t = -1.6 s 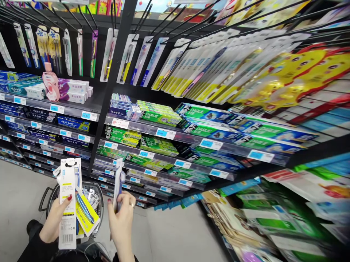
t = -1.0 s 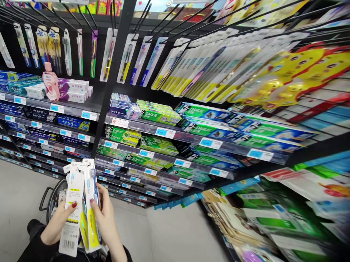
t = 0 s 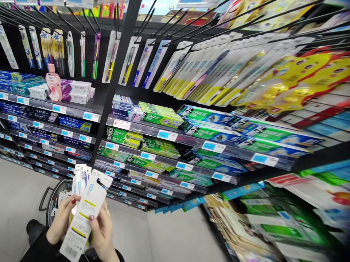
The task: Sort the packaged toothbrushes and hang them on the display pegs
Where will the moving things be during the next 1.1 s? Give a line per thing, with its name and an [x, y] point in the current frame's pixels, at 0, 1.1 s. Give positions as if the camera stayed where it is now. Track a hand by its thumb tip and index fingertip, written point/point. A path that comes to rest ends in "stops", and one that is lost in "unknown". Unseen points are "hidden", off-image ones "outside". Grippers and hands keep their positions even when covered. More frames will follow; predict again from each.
left hand: [77, 199]/[82, 201] [81, 194]/[75, 176]
right hand: [92, 212]/[87, 206] [82, 189]/[86, 175]

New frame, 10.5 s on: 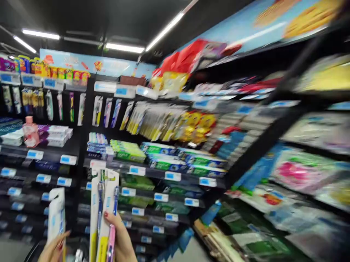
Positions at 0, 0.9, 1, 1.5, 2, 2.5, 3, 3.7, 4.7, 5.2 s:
right hand: [109, 210]/[106, 203] outside outside outside outside [104, 257]/[102, 255] [85, 260]/[83, 261] outside outside outside

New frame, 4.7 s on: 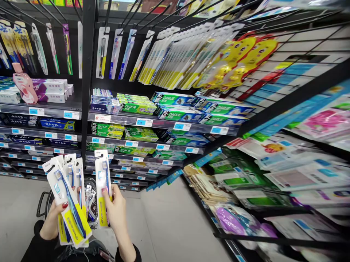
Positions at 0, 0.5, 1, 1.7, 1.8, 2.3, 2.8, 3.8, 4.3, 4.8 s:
bunch of packaged toothbrushes: [67, 202] [72, 207] [73, 210] [70, 209] [67, 207] [66, 209] [69, 211] [77, 210] [72, 206] [69, 207]
packaged blue toothbrush: [103, 188] [87, 192] [86, 193] hidden hidden hidden hidden hidden hidden hidden
packaged teal toothbrush: hidden hidden hidden [80, 204] [84, 199] [101, 192] [83, 202] hidden hidden hidden
packaged blue toothbrush: hidden hidden hidden hidden hidden hidden hidden [72, 201] [113, 194] [94, 194]
left hand: [67, 200]/[70, 185] [71, 212]/[73, 191] [70, 209]/[70, 192] [64, 197]/[70, 190] [65, 197]/[69, 188] [60, 198]/[66, 189] [61, 199]/[67, 189] [63, 193]/[79, 190] [69, 199]/[63, 181] [64, 210]/[65, 193]
right hand: [103, 188]/[105, 192] [89, 197]/[85, 196] [85, 202]/[83, 193] [76, 209]/[78, 197] [82, 205]/[81, 193] [101, 193]/[98, 191] [84, 203]/[80, 194] [79, 195]/[80, 200] [106, 187]/[106, 190] [97, 188]/[99, 196]

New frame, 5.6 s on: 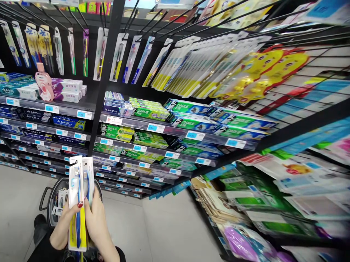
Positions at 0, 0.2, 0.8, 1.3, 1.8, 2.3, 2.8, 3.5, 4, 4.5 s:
bunch of packaged toothbrushes: [79, 204] [78, 205] [79, 204] [80, 200] [81, 199] [83, 198] [85, 198] [84, 205] [82, 209] [80, 205]
packaged pink toothbrush: hidden hidden hidden [91, 186] [113, 180] [99, 186] hidden hidden hidden hidden
left hand: [81, 199]/[77, 190] [80, 200]/[75, 189] [66, 191]/[83, 189] [80, 196]/[77, 184] [81, 196]/[77, 187] [80, 192]/[77, 183] [83, 193]/[79, 182] [77, 188]/[86, 184] [80, 194]/[83, 188] [82, 200]/[81, 189]
right hand: [86, 196]/[90, 182] [85, 197]/[92, 184] [82, 196]/[84, 200] [95, 188]/[96, 192] [116, 182]/[113, 187] [97, 188]/[97, 192] [92, 191]/[95, 181] [83, 209]/[81, 191] [84, 204]/[81, 191] [97, 194]/[93, 198]

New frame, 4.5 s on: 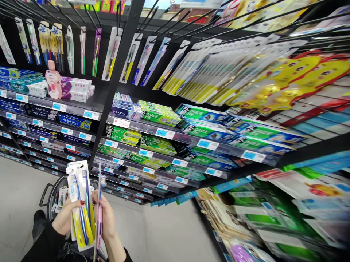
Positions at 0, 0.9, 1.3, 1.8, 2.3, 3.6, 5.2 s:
bunch of packaged toothbrushes: [81, 205] [89, 208] [89, 206] [82, 192] [80, 199] [81, 206] [83, 200]
packaged pink toothbrush: [99, 213] [101, 189] [98, 184] [96, 182] hidden hidden hidden
left hand: [84, 201]/[83, 189] [89, 206]/[92, 193] [88, 204]/[90, 189] [81, 196]/[83, 190] unknown
right hand: [100, 196]/[95, 200] [101, 184]/[95, 190] [107, 190]/[105, 186] [84, 219]/[84, 193] [86, 215]/[86, 197] [94, 191]/[91, 189] [104, 188]/[99, 186]

